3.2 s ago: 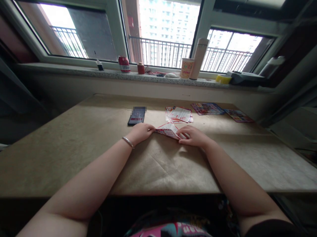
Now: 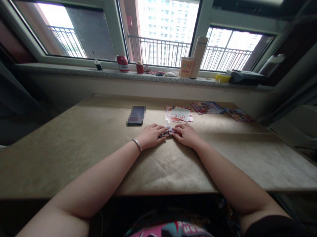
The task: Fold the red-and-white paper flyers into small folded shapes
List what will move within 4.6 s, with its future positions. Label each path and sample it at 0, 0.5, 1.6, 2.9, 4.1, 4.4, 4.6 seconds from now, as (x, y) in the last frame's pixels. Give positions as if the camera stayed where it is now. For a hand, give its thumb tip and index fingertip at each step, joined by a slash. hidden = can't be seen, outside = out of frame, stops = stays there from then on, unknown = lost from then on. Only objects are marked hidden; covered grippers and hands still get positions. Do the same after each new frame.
left hand: (167, 138)/(169, 129) (167, 138)/(168, 130) (153, 132)/(157, 125) (161, 128)/(164, 122) (159, 125)/(161, 124) (161, 124)/(163, 125) (162, 122)/(163, 125)

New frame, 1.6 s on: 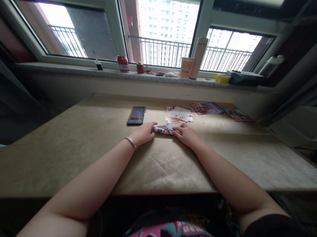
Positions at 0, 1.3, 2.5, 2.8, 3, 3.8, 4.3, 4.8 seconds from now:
left hand: (153, 132)/(157, 125) (161, 128)/(164, 122) (158, 125)/(161, 124) (160, 125)/(162, 125) (162, 122)/(163, 125) (163, 125)/(164, 128) (166, 126)/(165, 122) (166, 126)/(166, 124)

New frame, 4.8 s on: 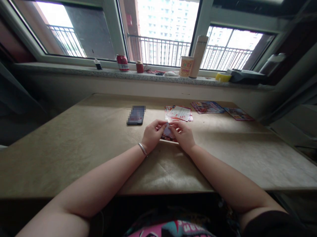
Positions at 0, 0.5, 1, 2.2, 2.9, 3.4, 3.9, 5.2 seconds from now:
left hand: (166, 125)/(167, 123) (167, 125)/(167, 125) (165, 129)/(165, 121) (166, 136)/(167, 134) (165, 139)/(168, 136) (165, 140)/(168, 136) (164, 142)/(168, 137) (159, 137)/(162, 138)
right hand: (170, 127)/(168, 125) (169, 125)/(168, 126) (166, 124)/(167, 126) (167, 122)/(167, 124) (167, 123)/(167, 121) (171, 136)/(168, 137) (171, 137)/(169, 137) (178, 136)/(175, 138)

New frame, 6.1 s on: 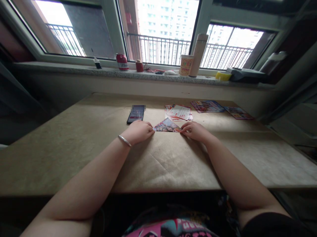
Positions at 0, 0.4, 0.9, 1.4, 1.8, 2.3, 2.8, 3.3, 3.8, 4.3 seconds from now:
left hand: (154, 131)/(152, 134) (152, 130)/(150, 133) (152, 131)/(151, 133) (157, 132)/(156, 134) (152, 131)/(150, 135) (163, 134)/(166, 130) (162, 131)/(160, 133) (168, 130)/(165, 131) (165, 128)/(162, 130) (158, 123)/(157, 125)
right hand: (182, 132)/(179, 133) (187, 133)/(184, 133) (190, 129)/(187, 130) (176, 133)/(171, 133) (177, 133)/(171, 133) (173, 135)/(169, 135) (172, 133)/(171, 133) (171, 131)/(170, 131) (173, 130)/(173, 131) (180, 128)/(179, 128)

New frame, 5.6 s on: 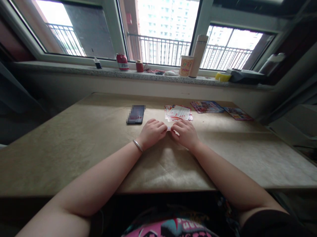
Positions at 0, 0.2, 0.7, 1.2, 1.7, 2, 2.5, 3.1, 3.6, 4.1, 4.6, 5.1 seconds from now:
left hand: (166, 131)/(164, 132) (166, 131)/(164, 132) (165, 130)/(164, 131) (167, 132)/(166, 133) (164, 130)/(162, 131) (161, 128)/(160, 129) (159, 126)/(158, 128) (167, 133)/(165, 133) (164, 130)/(163, 131) (160, 127)/(157, 129) (159, 127)/(157, 129) (165, 132)/(163, 133)
right hand: (172, 131)/(171, 132) (173, 131)/(173, 132) (176, 130)/(176, 131) (170, 132)/(170, 133) (177, 131)/(176, 132) (180, 130)/(179, 131) (184, 129)/(183, 129) (175, 132)/(174, 133) (179, 132)/(177, 132) (186, 129)/(184, 129) (190, 126)/(189, 125) (175, 132)/(174, 133)

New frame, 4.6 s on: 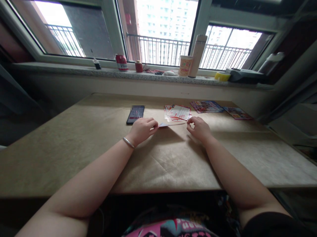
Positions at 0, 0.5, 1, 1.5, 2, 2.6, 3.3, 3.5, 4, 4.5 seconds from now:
red-and-white paper flyer: (169, 124) (168, 129) (172, 127) (169, 131) (164, 137) (170, 136) (168, 136) (168, 135) (169, 136) (172, 129)
left hand: (158, 127)/(156, 128) (164, 132)/(162, 133) (159, 129)/(157, 131) (158, 129)/(158, 128) (162, 136)/(160, 124) (161, 135)/(161, 132) (161, 132)/(161, 133) (161, 132)/(160, 132) (161, 137)/(164, 135) (161, 137)/(163, 136)
right hand: (189, 125)/(188, 125) (174, 132)/(173, 133) (181, 129)/(180, 130) (177, 134)/(175, 135) (173, 139)/(170, 139) (174, 134)/(174, 132) (169, 145)/(166, 135) (169, 142)/(167, 134) (171, 138)/(168, 131) (180, 128)/(179, 116)

